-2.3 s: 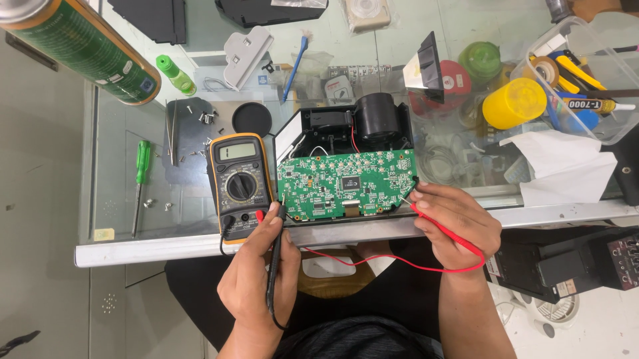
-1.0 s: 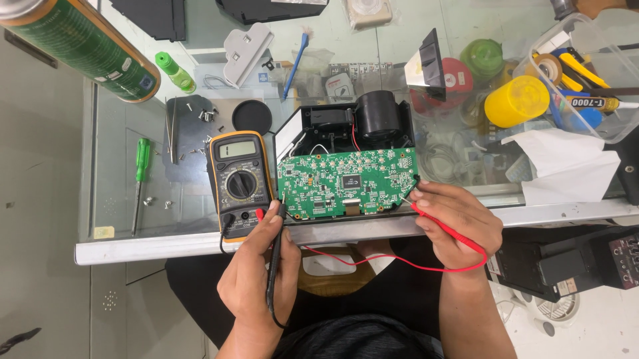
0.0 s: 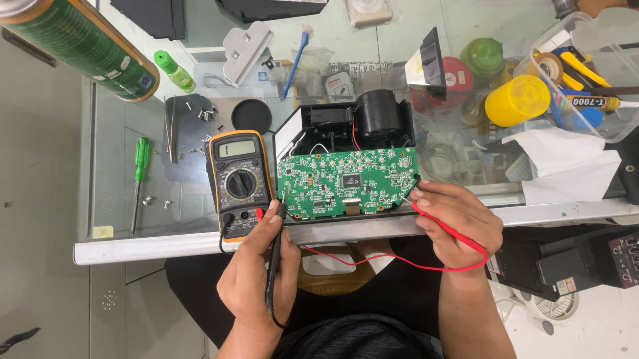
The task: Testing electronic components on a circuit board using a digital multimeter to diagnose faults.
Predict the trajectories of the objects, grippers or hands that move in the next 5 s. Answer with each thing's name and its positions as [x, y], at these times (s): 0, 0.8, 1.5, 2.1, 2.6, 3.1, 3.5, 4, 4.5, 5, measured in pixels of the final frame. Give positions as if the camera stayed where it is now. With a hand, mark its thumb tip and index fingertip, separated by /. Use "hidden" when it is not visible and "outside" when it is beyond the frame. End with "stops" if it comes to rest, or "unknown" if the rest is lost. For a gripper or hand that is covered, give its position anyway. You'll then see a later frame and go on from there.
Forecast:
red multimeter probe: [446, 228] [461, 214] [454, 215] [453, 215] [453, 218] [449, 87] [433, 83] [416, 99] [413, 90] [406, 119]
black multimeter probe: [276, 246] [274, 249] [274, 249] [274, 249] [275, 251] [138, 220] [129, 226] [120, 226] [136, 245] [268, 268]
left hand: [284, 231]/[277, 223] [282, 233]/[277, 225] [282, 233]/[277, 226] [283, 233]/[278, 225] [285, 236]/[278, 224] [155, 204]/[156, 186] [140, 219]/[134, 206] [109, 224]/[121, 209] [132, 251]/[150, 233] [281, 248]/[270, 230]
right hand: [417, 215]/[419, 203] [428, 217]/[423, 201] [422, 215]/[417, 199] [420, 215]/[417, 199] [423, 214]/[416, 202] [415, 98]/[404, 81] [399, 90]/[407, 69] [385, 106]/[385, 82] [388, 96]/[389, 77] [381, 135]/[374, 108]

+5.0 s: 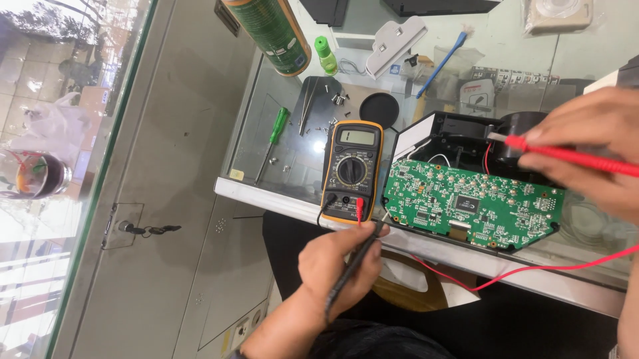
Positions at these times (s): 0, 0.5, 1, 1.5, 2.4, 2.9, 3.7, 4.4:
red multimeter probe: [573, 157] [520, 210] [519, 206] [515, 206] [630, 167] [604, 157] [595, 177] [611, 179]
black multimeter probe: [358, 257] [364, 242] [367, 242] [368, 239] [370, 241] [369, 239] stops
left hand: [376, 244]/[371, 224] [382, 225]/[376, 212] [384, 222]/[380, 211] [385, 224]/[381, 209] [386, 223]/[382, 210] [386, 222]/[382, 209] [388, 219]/[384, 206] [385, 217]/[383, 207]
right hand: [528, 166]/[531, 134] [477, 226]/[474, 206] [473, 220]/[473, 203] [477, 222]/[471, 199] [556, 174]/[550, 156] [543, 160]/[548, 146] [533, 190]/[528, 166] [550, 195]/[556, 183]

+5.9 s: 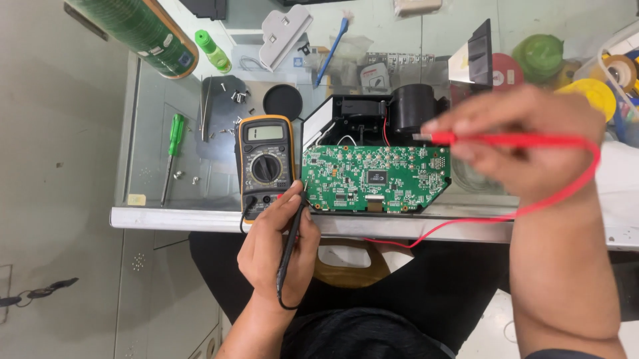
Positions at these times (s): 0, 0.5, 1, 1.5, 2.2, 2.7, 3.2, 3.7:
red multimeter probe: [504, 140] [472, 212] [458, 179] [460, 192] [458, 192] [459, 191] [465, 194] [460, 190]
right hand: [449, 151]/[460, 131] [435, 225]/[428, 209] [437, 209]/[418, 195] [461, 197]/[424, 201] [456, 199]/[424, 198] [451, 202]/[422, 198] [430, 215]/[411, 203] [439, 206]/[420, 197]

